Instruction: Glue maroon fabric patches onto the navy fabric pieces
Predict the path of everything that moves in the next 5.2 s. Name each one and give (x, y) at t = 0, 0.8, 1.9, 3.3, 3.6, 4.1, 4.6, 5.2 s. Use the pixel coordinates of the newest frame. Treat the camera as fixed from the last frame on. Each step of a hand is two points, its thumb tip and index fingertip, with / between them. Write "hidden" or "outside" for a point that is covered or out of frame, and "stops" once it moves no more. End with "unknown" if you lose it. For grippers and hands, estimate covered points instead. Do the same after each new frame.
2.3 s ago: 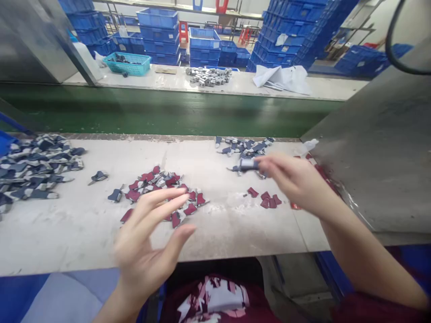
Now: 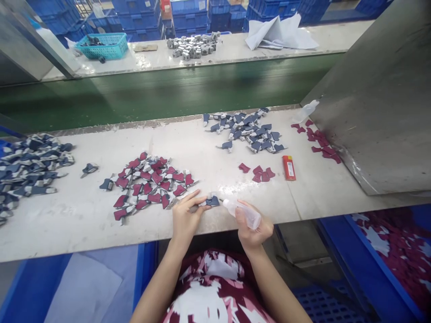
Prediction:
navy and white fabric piece: (211, 202) (211, 201) (212, 202) (206, 199) (216, 200) (219, 202) (218, 205) (222, 214)
translucent glue bottle: (243, 213) (242, 213) (242, 212) (221, 176) stops
maroon fabric patch: hidden hidden hidden hidden (233, 198) (221, 204) (225, 209) (229, 219)
left hand: (206, 205)/(207, 199) (207, 204)/(207, 198) (207, 205)/(207, 199) (204, 202)/(202, 197) (218, 204)/(210, 201) (221, 209)/(214, 206) (224, 208)/(214, 201) (226, 221)/(218, 200)
right hand: (237, 207)/(236, 204) (235, 210)/(234, 205) (238, 205)/(235, 205) (248, 164)/(242, 164) (239, 196)/(234, 187) (227, 205)/(225, 206) (231, 207)/(227, 199) (232, 215)/(226, 205)

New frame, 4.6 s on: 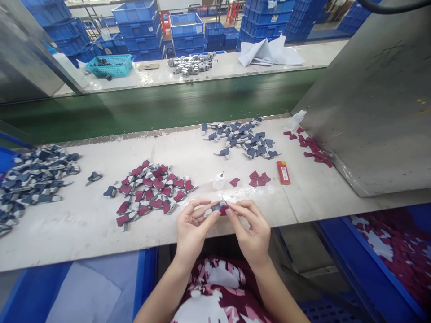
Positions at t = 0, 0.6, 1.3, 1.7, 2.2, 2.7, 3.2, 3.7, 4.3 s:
navy and white fabric piece: (216, 208) (220, 216) (221, 211) (222, 210) (225, 225) (225, 226) (226, 225) (219, 216) (217, 216)
maroon fabric patch: (223, 212) (226, 220) (226, 215) (225, 211) (223, 219) (227, 222) (226, 221) (223, 218) (219, 217)
left hand: (221, 211)/(212, 204) (224, 222)/(216, 203) (220, 216)/(220, 205) (216, 217)/(221, 204) (219, 223)/(226, 219) (220, 222)/(228, 219) (219, 223)/(227, 217) (212, 218)/(220, 211) (208, 219)/(221, 210)
right hand: (229, 209)/(224, 202) (229, 217)/(223, 207) (225, 211)/(221, 205) (225, 214)/(227, 196) (223, 226)/(223, 220) (225, 222)/(229, 216) (224, 228)/(228, 221) (230, 221)/(223, 213) (230, 222)/(217, 216)

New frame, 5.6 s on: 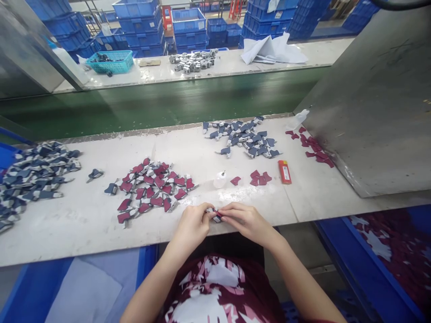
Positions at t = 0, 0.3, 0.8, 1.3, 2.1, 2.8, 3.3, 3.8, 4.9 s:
navy and white fabric piece: (214, 214) (215, 212) (209, 208) (207, 205) (212, 203) stops
translucent glue bottle: (220, 179) (220, 179) (220, 179) (239, 190) (246, 204) (246, 204) (245, 204) (238, 201) (236, 202)
maroon fabric patch: (219, 214) (232, 204) hidden hidden hidden hidden hidden hidden hidden
left hand: (211, 212)/(218, 212) (210, 212)/(216, 208) (204, 210)/(208, 204) (201, 205)/(204, 201) (206, 204)/(210, 202) stops
right hand: (224, 218)/(214, 214) (239, 206)/(230, 208) (310, 158)/(312, 150) (227, 194)/(232, 177) (238, 198)/(235, 199) (238, 198)/(235, 198) (237, 199)/(234, 199) (229, 197)/(228, 196) (226, 198)/(224, 198)

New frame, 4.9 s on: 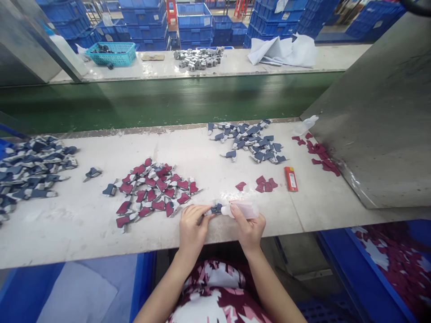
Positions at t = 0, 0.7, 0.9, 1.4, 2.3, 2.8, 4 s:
translucent glue bottle: (242, 210) (242, 210) (242, 210) (241, 225) (264, 225) (260, 220) (261, 219)
red lighter: (291, 179) (291, 179) (291, 179) (291, 179) (296, 202) (277, 204) (277, 203)
left hand: (211, 211)/(214, 208) (211, 211)/(214, 208) (211, 211)/(214, 208) (225, 222)/(221, 203) (274, 231)/(271, 215) (273, 225)/(266, 210) (273, 223)/(269, 211)
right hand: (232, 205)/(229, 205) (232, 205)/(229, 204) (232, 205)/(229, 204) (236, 218)/(235, 210) (315, 194)/(283, 195) (288, 199)/(268, 206) (288, 197)/(268, 206)

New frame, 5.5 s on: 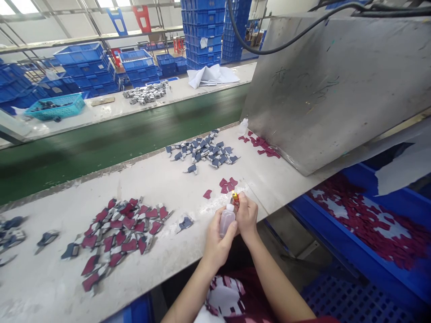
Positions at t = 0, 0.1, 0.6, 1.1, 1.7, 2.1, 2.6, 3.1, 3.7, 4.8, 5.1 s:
translucent glue bottle: (228, 220) (228, 220) (227, 220) (227, 219) (254, 235) (271, 237) (283, 236) (269, 236) (235, 214) (216, 218) (216, 217)
red lighter: (236, 200) (236, 200) (236, 200) (235, 200) (268, 178) stops
left hand: (236, 221)/(232, 210) (236, 221)/(232, 210) (236, 221)/(232, 210) (236, 221)/(232, 210) (264, 243)/(258, 220) (275, 244)/(273, 235) (293, 240)/(288, 235) (269, 258)/(260, 212) (185, 228)/(184, 220) (184, 227)/(185, 225) (184, 227)/(184, 225)
right hand: (241, 193)/(234, 207) (241, 192)/(234, 207) (241, 192)/(233, 207) (241, 192)/(234, 207) (297, 177)/(287, 170) outside/(419, 215) (301, 256)/(284, 231) (260, 249)/(262, 249) (226, 211)/(230, 211) (203, 216)/(206, 216) (203, 217)/(206, 216)

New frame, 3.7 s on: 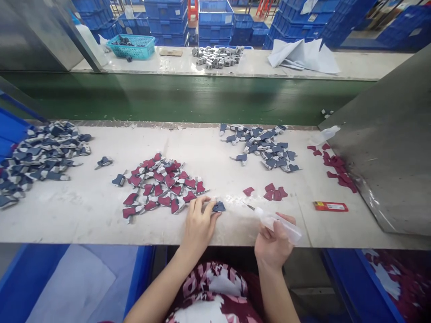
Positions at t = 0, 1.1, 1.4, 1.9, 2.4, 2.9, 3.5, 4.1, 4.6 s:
translucent glue bottle: (277, 224) (249, 215) (249, 215) (251, 219) (243, 219) (244, 220) (254, 220) (239, 199) (237, 197)
left hand: (215, 210)/(216, 202) (214, 208)/(216, 207) (215, 208)/(215, 206) (215, 209)/(215, 206) (214, 209)/(216, 206) (214, 209)/(215, 206) (214, 208)/(215, 207) (216, 161)/(216, 149) unknown
right hand: (276, 219)/(276, 220) (241, 209)/(241, 209) (241, 210)/(240, 209) (243, 212)/(241, 213) (234, 214)/(234, 213) (236, 216)/(235, 215) (247, 214)/(246, 215) (234, 201)/(241, 188) (279, 196)/(277, 194)

